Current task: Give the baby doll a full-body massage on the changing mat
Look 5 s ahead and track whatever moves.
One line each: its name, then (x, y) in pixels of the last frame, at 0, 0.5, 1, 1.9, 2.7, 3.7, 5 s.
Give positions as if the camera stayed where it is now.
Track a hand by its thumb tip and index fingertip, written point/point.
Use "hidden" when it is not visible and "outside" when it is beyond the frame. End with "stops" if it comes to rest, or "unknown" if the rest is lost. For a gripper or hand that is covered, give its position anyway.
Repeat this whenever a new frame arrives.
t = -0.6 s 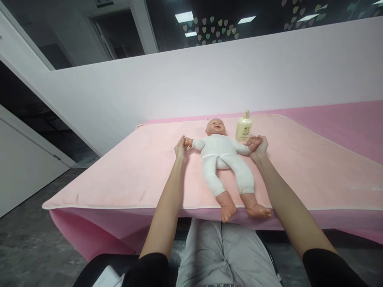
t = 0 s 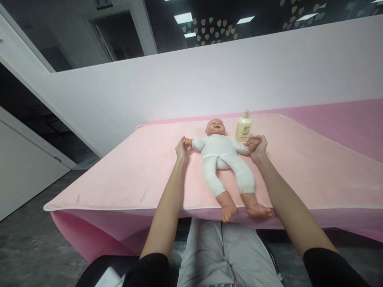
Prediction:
right hand: (257, 135)/(254, 139) (254, 135)/(252, 139) (254, 135)/(252, 139) (254, 134)/(253, 141) (257, 135)/(255, 141) (259, 142)/(263, 140) (265, 146)/(266, 141)

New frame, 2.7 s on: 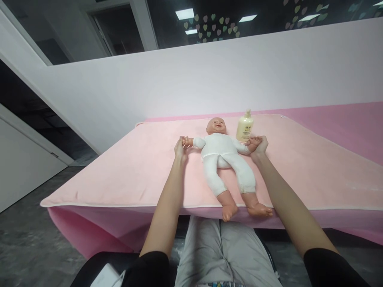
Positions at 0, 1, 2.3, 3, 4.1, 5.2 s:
right hand: (259, 134)/(256, 140) (261, 142)/(265, 140) (267, 146)/(267, 141) (265, 146)/(264, 141) (253, 166)/(255, 160) (247, 164)/(235, 162)

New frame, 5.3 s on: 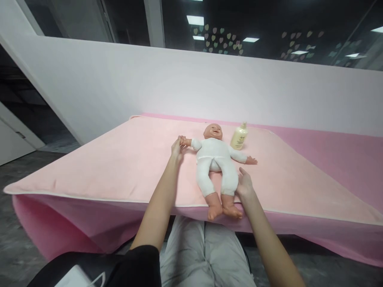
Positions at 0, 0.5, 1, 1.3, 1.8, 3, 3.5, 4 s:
left hand: (180, 136)/(183, 137) (185, 140)/(186, 134) (202, 147)/(200, 149) (205, 148)/(198, 144) (204, 148)/(201, 145) (204, 149)/(201, 146) (205, 149)/(201, 146) (214, 153)/(196, 142)
right hand: (238, 168)/(227, 165) (236, 169)/(225, 168) (242, 201)/(238, 192) (248, 217)/(244, 202) (282, 220)/(274, 210) (222, 232)/(209, 220) unknown

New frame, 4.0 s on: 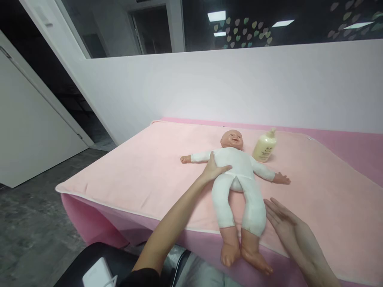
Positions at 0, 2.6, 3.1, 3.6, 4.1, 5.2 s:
baby doll with white body: (236, 175) (261, 184) (238, 180) (233, 176) (226, 174) (225, 172)
right hand: (274, 209)/(270, 199) (300, 103)/(379, 68) (239, 120)/(262, 108) (232, 136)/(245, 134) (228, 144)/(244, 140) (227, 182)/(231, 180)

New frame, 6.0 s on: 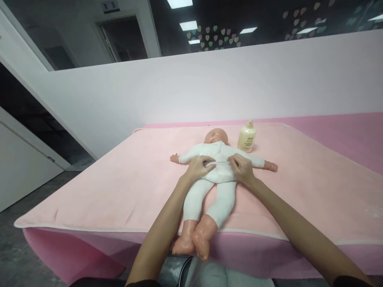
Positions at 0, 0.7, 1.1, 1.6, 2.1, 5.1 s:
left hand: (215, 165)/(216, 162) (210, 154)/(212, 153) (214, 162)/(215, 153) (212, 161)/(216, 158) (209, 151)/(213, 142) (210, 152)/(213, 150)
right hand: (230, 158)/(228, 165) (224, 162)/(224, 164) (225, 158)/(225, 163) (224, 159)/(224, 155) (225, 158)/(222, 159) unknown

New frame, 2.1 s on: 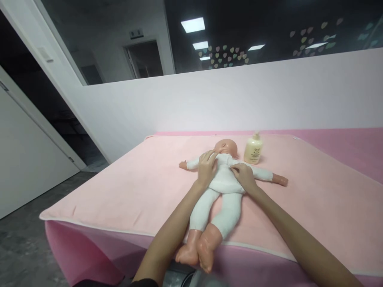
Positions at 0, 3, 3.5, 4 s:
left hand: (217, 160)/(220, 151) (218, 161)/(220, 159) stops

